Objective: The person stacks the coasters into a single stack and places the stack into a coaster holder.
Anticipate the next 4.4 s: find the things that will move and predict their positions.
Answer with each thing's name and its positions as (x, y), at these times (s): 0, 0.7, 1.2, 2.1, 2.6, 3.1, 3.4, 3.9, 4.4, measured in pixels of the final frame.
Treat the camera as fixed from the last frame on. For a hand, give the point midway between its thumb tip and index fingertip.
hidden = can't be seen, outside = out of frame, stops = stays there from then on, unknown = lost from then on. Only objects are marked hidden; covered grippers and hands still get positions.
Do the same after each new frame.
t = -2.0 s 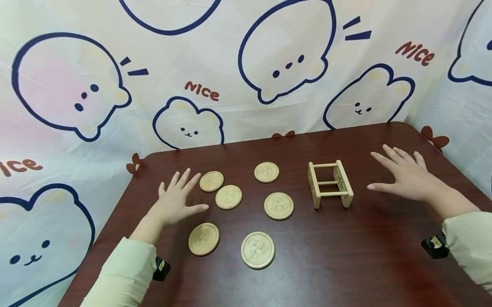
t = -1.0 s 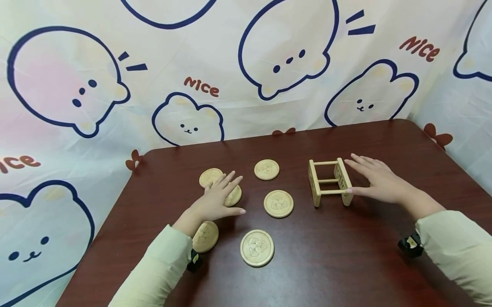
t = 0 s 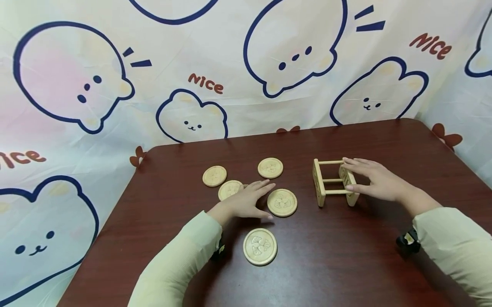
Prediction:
round wooden coaster: (282, 202) (282, 202) (282, 203) (268, 206) stops
left hand: (269, 200) (275, 201) (278, 202) (264, 205) (264, 206) (259, 199) (249, 199) (228, 207) (216, 215)

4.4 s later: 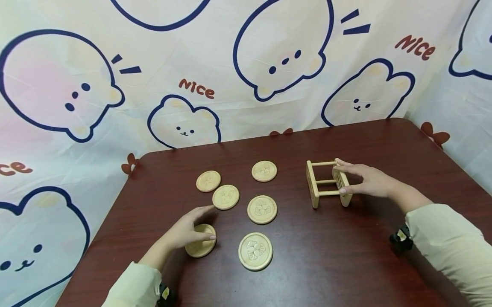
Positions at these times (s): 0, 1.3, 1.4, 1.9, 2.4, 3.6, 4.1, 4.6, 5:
round wooden coaster: (201, 240) (201, 240) (201, 240) (202, 241) (203, 237) (234, 215) (246, 212) (257, 207) (261, 208)
left hand: (210, 221) (200, 240) (200, 240) (200, 240) (201, 234) (232, 214) (244, 211) (253, 206) (257, 207)

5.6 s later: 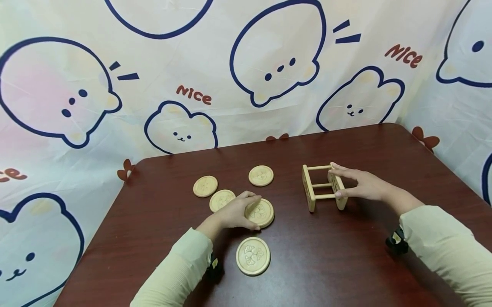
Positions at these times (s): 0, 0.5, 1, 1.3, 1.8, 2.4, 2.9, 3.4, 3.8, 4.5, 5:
left hand: (256, 212) (251, 208) (243, 215) (241, 223) (244, 238) (247, 250) (247, 254) (247, 254) (248, 254) (246, 252) (246, 247)

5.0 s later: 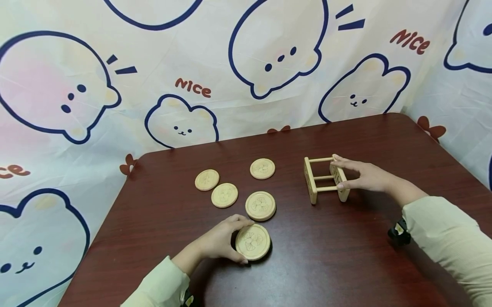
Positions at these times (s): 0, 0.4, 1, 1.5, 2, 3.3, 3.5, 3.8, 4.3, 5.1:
round wooden coaster: (253, 241) (254, 227) (257, 207) (258, 202) stops
left hand: (247, 241) (248, 226) (250, 207) (251, 202) (253, 202) (254, 202) (253, 199) (253, 194) (252, 186) (255, 173)

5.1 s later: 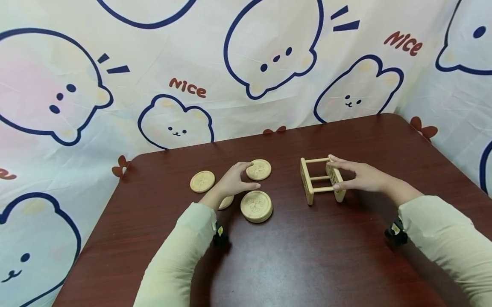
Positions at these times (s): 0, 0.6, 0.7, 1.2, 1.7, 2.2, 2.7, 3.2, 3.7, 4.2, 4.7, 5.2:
round wooden coaster: (258, 170) (258, 170) (258, 170) (258, 170) (259, 169) (259, 169) (257, 170) (255, 169) (256, 167) (264, 178) (261, 189) (254, 196)

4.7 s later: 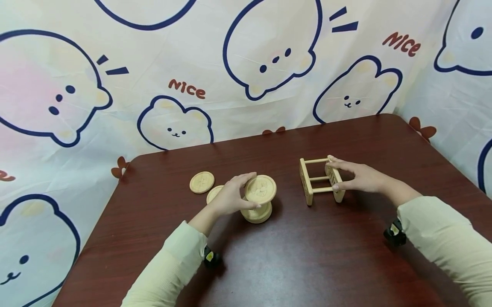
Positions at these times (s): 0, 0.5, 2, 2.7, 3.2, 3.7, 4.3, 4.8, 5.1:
round wooden coaster: (261, 189) (253, 197) (255, 204) stops
left hand: (253, 189) (247, 196) (248, 203) (244, 198) (234, 190) (220, 182) (208, 177) (201, 176) (200, 176)

